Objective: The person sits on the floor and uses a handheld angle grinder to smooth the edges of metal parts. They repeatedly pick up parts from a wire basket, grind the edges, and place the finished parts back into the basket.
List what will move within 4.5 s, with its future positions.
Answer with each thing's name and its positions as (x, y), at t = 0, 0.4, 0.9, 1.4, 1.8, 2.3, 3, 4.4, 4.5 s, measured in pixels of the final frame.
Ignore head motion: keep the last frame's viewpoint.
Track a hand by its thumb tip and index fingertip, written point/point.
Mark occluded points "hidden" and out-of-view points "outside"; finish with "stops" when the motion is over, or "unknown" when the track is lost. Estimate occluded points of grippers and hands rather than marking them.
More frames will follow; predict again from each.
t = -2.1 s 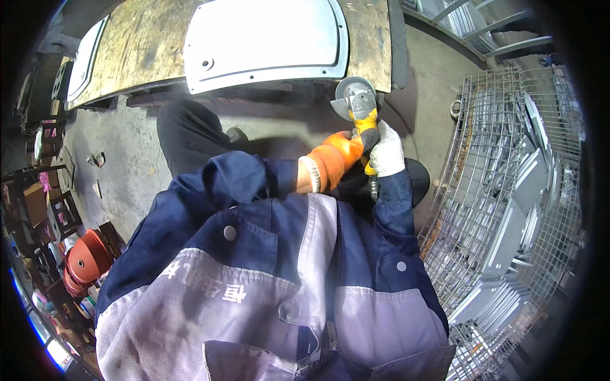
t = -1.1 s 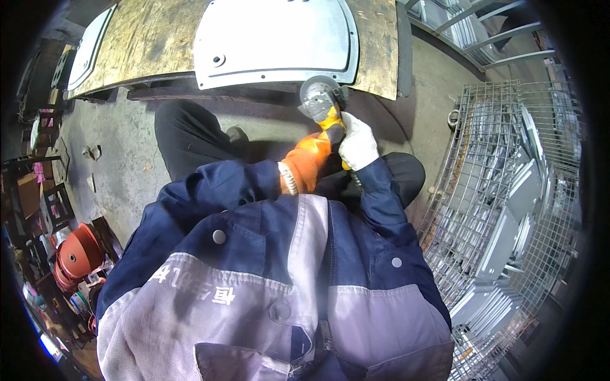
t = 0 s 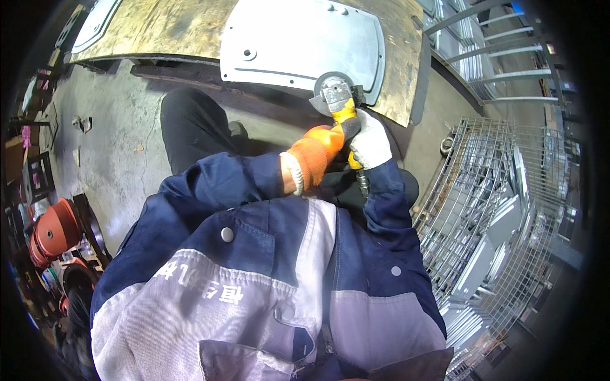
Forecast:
yellow angle grinder: (344, 112) (273, 97) (418, 168) (427, 180) (425, 177) (425, 177) (421, 194) (410, 242) (409, 243)
gray metal cover plate: (301, 46) (301, 46) (306, 41) (283, 20) (256, 22) outside outside stops
left hand: (353, 127)/(353, 141) (289, 126)/(294, 113) (294, 71)/(310, 86) (259, 45)/(255, 21) (213, 52)/(200, 33) outside (380, 41)/(394, 53) (482, 267)/(473, 268) (482, 271)/(473, 273)
right hand: (348, 129)/(343, 113) (281, 115)/(278, 102) (425, 178)/(413, 150) (433, 190)/(428, 165) (432, 186)/(424, 162) (431, 187)/(425, 165) (427, 198)/(421, 177) (429, 232)/(429, 221) (429, 233)/(428, 221)

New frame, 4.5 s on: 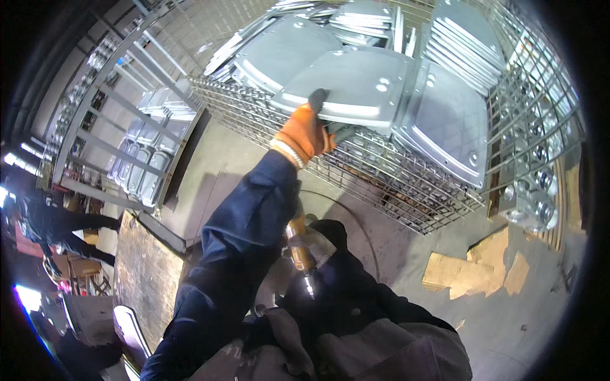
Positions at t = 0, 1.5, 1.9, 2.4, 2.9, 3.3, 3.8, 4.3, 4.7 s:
yellow angle grinder: (297, 238) (195, 325) (181, 343) (190, 332) (189, 304) (188, 345) (198, 343) (210, 317) (226, 279)
gray metal cover plate: (347, 86) (164, 311) stops
left hand: (324, 92)/(340, 102) (213, 347)/(217, 332) (177, 354)/(189, 344) (191, 342)/(196, 328) (186, 315)/(197, 302) (204, 347)/(190, 342) (205, 351)/(204, 340) (212, 326)/(220, 316) (213, 304)/(221, 296)
right hand: (280, 217)/(272, 213) (202, 332)/(203, 324) (192, 342)/(190, 336) (201, 335)/(199, 327) (200, 306)/(200, 301) (195, 347)/(197, 342) (206, 342)/(207, 335) (224, 315)/(219, 306) (233, 292)/(230, 281)

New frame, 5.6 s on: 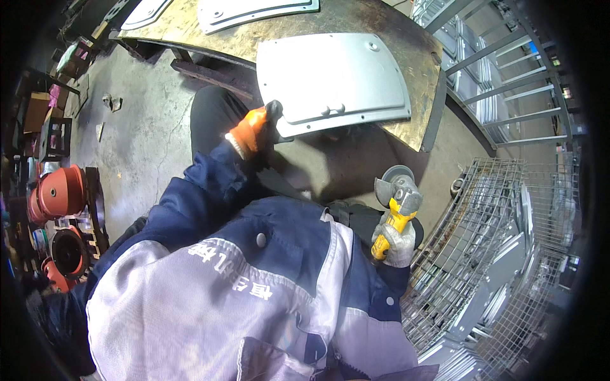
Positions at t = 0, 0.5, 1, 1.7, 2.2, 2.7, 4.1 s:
yellow angle grinder: (397, 211) (363, 180) (309, 113) (350, 148) (377, 165) (361, 163) (412, 218)
gray metal cover plate: (332, 81) (348, 91) stops
left hand: (279, 106)/(284, 111) (251, 98)/(259, 96) (295, 126)/(320, 137) (351, 166)/(356, 182) (375, 202)/(389, 188) (350, 200)/(370, 183) (373, 164)/(382, 168)
right hand: (384, 227)/(390, 213) (351, 195)/(353, 184) (307, 127)/(310, 122) (346, 167)/(349, 153) (370, 186)/(371, 174) (353, 182)/(354, 166) (408, 219)/(406, 211)

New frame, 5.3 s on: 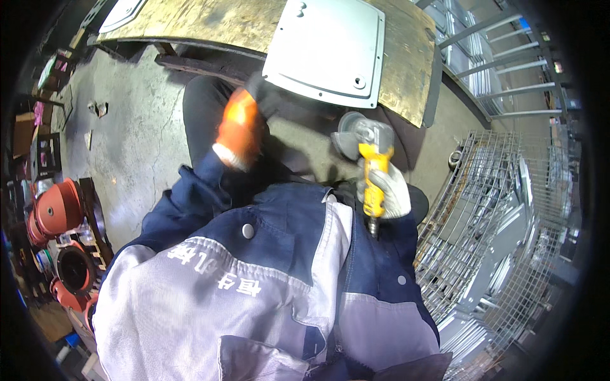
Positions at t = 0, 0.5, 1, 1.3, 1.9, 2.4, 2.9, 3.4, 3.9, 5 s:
yellow angle grinder: (375, 162) (302, 95) (352, 114) (400, 127) (279, 105) (358, 136) (401, 172) (393, 195) (371, 163) (337, 88)
gray metal cover plate: (326, 48) (326, 48) (326, 48) (326, 48) (326, 48) (326, 48) (331, 46) (296, 46) (325, 37) (320, 41)
left hand: (256, 83)/(263, 81) (291, 102)/(309, 114) (353, 121)/(369, 133) (396, 129)/(404, 146) (274, 107)/(283, 125) (361, 143)/(361, 157) (334, 99)/(354, 102) (255, 75)/(271, 78) (258, 24)/(244, 20) (329, 101)/(337, 107)
right hand: (372, 174)/(366, 163) (299, 107)/(301, 105) (352, 130)/(350, 122) (394, 135)/(390, 124) (281, 119)/(286, 112) (356, 153)/(353, 135) (393, 176)/(393, 171) (384, 204)/(385, 194) (369, 176)/(364, 162) (335, 105)/(332, 94)

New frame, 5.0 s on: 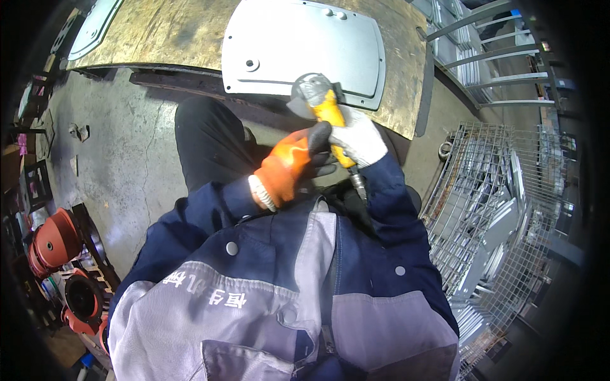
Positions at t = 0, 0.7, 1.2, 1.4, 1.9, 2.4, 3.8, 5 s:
yellow angle grinder: (327, 112) (288, 125) (292, 125) (321, 128) (384, 139) (401, 202) (422, 227) (443, 208)
gray metal cover plate: (305, 52) (305, 52) (305, 52) (305, 52) (305, 52) (309, 52) outside outside
gray metal cover plate: hidden hidden hidden hidden hidden hidden (510, 260) (505, 242)
left hand: (320, 132)/(327, 134) (290, 140)/(301, 150) (300, 144)/(303, 145) (329, 145)/(330, 146) (382, 152)/(377, 156) (300, 71)/(315, 85) outside (515, 214)/(512, 214)
right hand: (325, 132)/(320, 117) (293, 146)/(286, 131) (296, 142)/(291, 126) (323, 144)/(318, 128) (378, 153)/(379, 140) (400, 211)/(397, 194) (419, 236)/(416, 218) (443, 215)/(441, 200)

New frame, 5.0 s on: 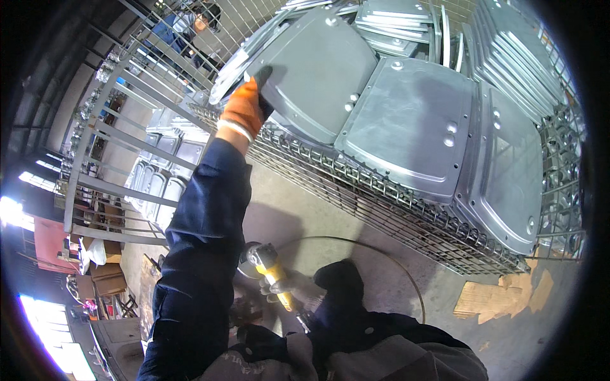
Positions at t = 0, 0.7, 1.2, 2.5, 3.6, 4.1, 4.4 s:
yellow angle grinder: (273, 274) (278, 271) (261, 296) (225, 379) (222, 357) (210, 373) (212, 359)
gray metal cover plate: (313, 76) (125, 215) (169, 340) (189, 346) stops
left hand: (263, 70)/(273, 70) (89, 239)/(95, 225) (194, 359)/(187, 357) outside/(233, 376) (218, 370)/(234, 362) (205, 378)/(209, 368) (210, 361)/(220, 356)
right hand: (274, 286)/(265, 276) (278, 282)/(272, 275) (260, 301)/(257, 296) outside/(233, 377) (240, 360)/(235, 353) (220, 375)/(220, 370) (220, 363)/(218, 357)

